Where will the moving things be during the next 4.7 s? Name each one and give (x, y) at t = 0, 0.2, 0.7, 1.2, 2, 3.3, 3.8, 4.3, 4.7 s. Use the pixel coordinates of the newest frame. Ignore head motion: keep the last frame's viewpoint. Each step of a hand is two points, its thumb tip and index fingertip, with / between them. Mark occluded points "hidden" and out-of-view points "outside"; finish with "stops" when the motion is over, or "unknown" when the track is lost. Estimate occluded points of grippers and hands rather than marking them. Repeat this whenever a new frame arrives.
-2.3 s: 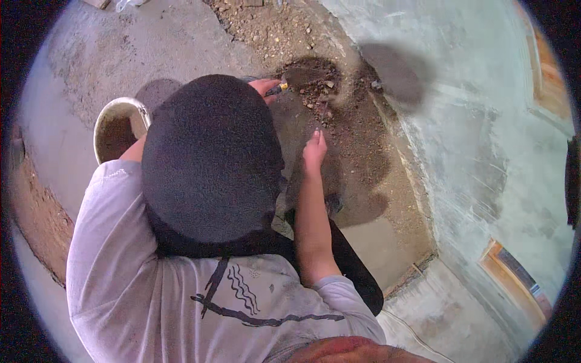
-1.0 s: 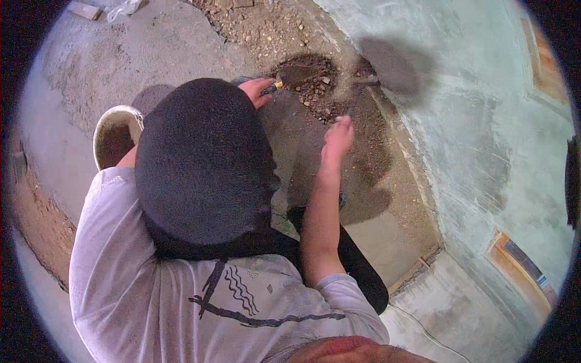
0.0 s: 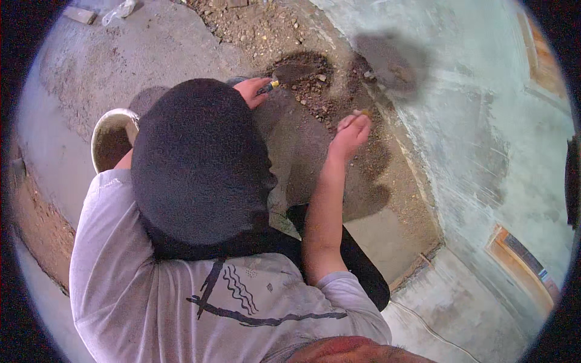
small hammer with metal shaft: (376, 98) (347, 103) (320, 114) (340, 99) (388, 87) (319, 103) (364, 82) (319, 96) (353, 97)
right hand: (361, 117)/(350, 116) (339, 120)/(330, 121) (313, 126)/(305, 131) (328, 118)/(323, 117) (370, 105)/(361, 100) (313, 113)/(309, 118) (359, 100)/(349, 100) (315, 109)/(311, 114) (346, 112)/(338, 112)

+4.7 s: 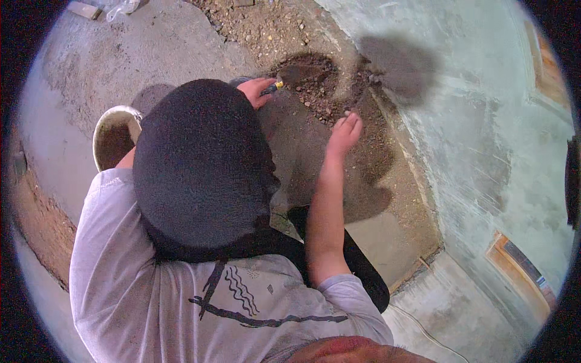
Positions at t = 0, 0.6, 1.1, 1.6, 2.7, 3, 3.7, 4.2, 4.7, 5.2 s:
pointed trowel with black and yellow handle: (287, 79) (287, 79) (281, 75) (259, 62) (339, 42) (300, 37) outside (307, 3) (308, 106) (299, 66)
small hammer with metal shaft: (358, 100) (334, 106) (324, 113) (338, 118) (379, 84) (329, 116) (363, 77) (332, 111) (375, 151) (371, 155)
left hand: (270, 96)/(276, 79) (269, 97)/(274, 79) (262, 90)/(266, 76) (241, 70)/(241, 63) (306, 51)/(315, 16) (266, 44)/(273, 18) outside (287, 6)/outside (283, 111)/(287, 97) (293, 81)/(286, 72)
right hand: (350, 115)/(342, 115) (332, 124)/(326, 128) (319, 117)/(315, 121) (326, 132)/(324, 131) (360, 98)/(349, 96) (320, 116)/(311, 115) (351, 82)/(331, 79) (332, 105)/(330, 110) (370, 143)/(368, 147) (371, 152)/(370, 157)

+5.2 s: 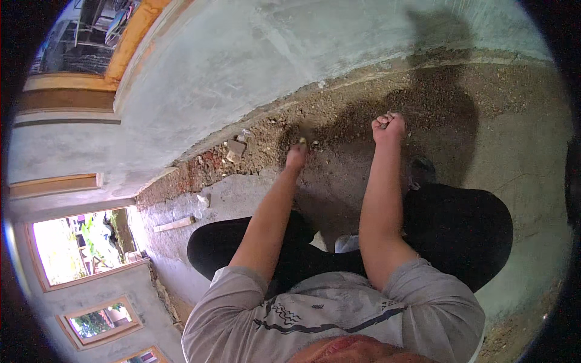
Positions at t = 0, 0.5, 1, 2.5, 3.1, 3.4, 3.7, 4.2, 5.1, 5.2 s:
pointed trowel with black and yellow handle: (300, 137) (306, 147) (285, 150) (302, 142) (288, 142) (304, 153) (283, 140) (227, 159) (238, 168) (238, 166)
small hammer with metal shaft: (392, 115) (374, 112) (364, 114) (375, 116) (357, 114) (340, 118) (315, 94) (332, 108) (331, 100) (334, 110)
left hand: (308, 148)/(302, 147) (308, 160)/(301, 156) (291, 160)/(283, 156) (304, 156)/(296, 150) (294, 158)/(284, 154) (308, 162)/(300, 157) (281, 152)/(274, 147) (221, 171)/(219, 163) (237, 165)/(226, 170) (237, 163)/(226, 169)
right hand: (391, 113)/(392, 118) (373, 110)/(377, 116) (364, 113)/(368, 119) (375, 115)/(378, 121) (360, 113)/(356, 120) (337, 124)/(337, 128) (323, 111)/(325, 109) (334, 121)/(339, 120) (334, 117)/(335, 113) (337, 130)/(340, 128)

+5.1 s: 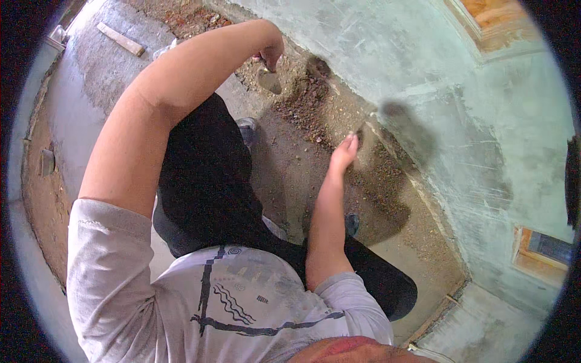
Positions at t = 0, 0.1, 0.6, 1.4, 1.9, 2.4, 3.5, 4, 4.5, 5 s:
small hammer with metal shaft: (361, 127) (352, 132) (372, 116) (372, 124) (339, 143) (336, 150) (347, 154) (361, 143) (367, 136) (363, 134)
right hand: (350, 137)/(349, 134) (338, 143)/(338, 143) (358, 132)/(360, 130) (359, 137)/(360, 134) (332, 152)/(333, 153) (330, 161)/(333, 163) (345, 159)/(343, 159) (350, 155)/(349, 153) (356, 151)/(356, 148) (355, 147)/(355, 145)

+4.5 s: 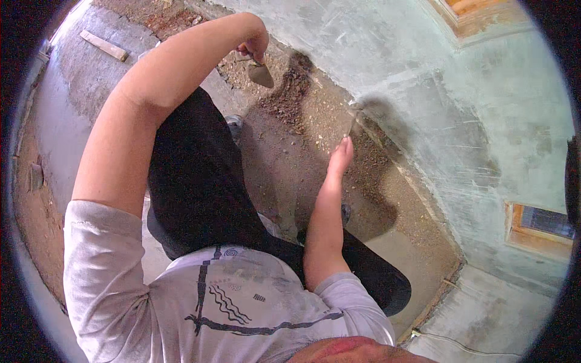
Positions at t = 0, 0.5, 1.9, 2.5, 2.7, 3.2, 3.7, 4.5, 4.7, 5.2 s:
pointed trowel with black and yellow handle: (258, 69) (257, 70) (252, 69) (242, 74) (241, 71) (238, 72) (236, 71) (253, 57) (257, 74) (265, 110)
small hammer with metal shaft: (351, 126) (348, 124) (353, 118) (327, 124) (338, 102) (324, 116) (311, 132) (315, 138) (322, 144) (319, 146)
left hand: (261, 65)/(245, 55) (262, 65)/(244, 56) (253, 68)/(240, 58) (236, 64)/(226, 62) (237, 64)/(225, 62) (233, 62)/(223, 62) (233, 61)/(222, 61) (242, 53)/(237, 54) (244, 78)/(243, 74) (255, 121)/(252, 113)
right hand: (342, 141)/(341, 139) (341, 138)/(341, 136) (344, 132)/(344, 130) (319, 132)/(321, 131) (329, 122)/(331, 118) (316, 126)/(318, 125) (305, 140)/(306, 140) (311, 144)/(311, 144) (317, 151)/(318, 152) (320, 158)/(324, 156)

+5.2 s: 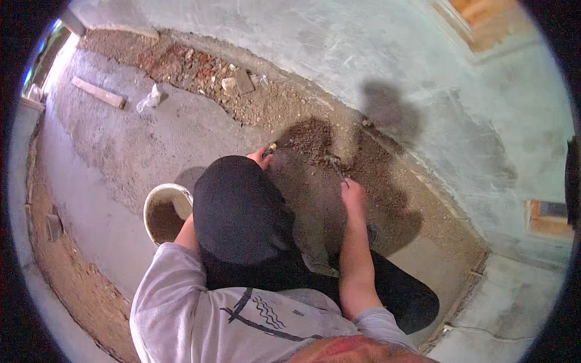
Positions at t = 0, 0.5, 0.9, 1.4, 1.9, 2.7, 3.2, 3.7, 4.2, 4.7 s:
pointed trowel with black and yellow handle: (279, 142) (276, 136) (273, 136) (273, 135) (273, 135) (273, 134) (270, 133) (297, 156) (373, 180) (305, 135)
small hammer with metal shaft: (339, 172) (328, 117) (317, 124) (331, 100) (319, 112) (338, 144) (377, 188) (378, 201) stops
left hand: (271, 155)/(266, 147) (271, 153)/(265, 143) (268, 153)/(264, 143) (268, 153)/(263, 142) (269, 153)/(263, 143) (269, 153)/(264, 143) (264, 155)/(258, 143) (275, 173)/(279, 162) (209, 142)/(207, 133) (294, 204)/(303, 168)
right hand: (341, 183)/(345, 180) (334, 134)/(339, 128) (322, 140)/(322, 138) (332, 126)/(330, 122) (324, 128)/(327, 125) (341, 161)/(342, 160) (373, 193)/(371, 192) (286, 159)/(278, 165) (362, 176)/(362, 180) (292, 140)/(295, 143)

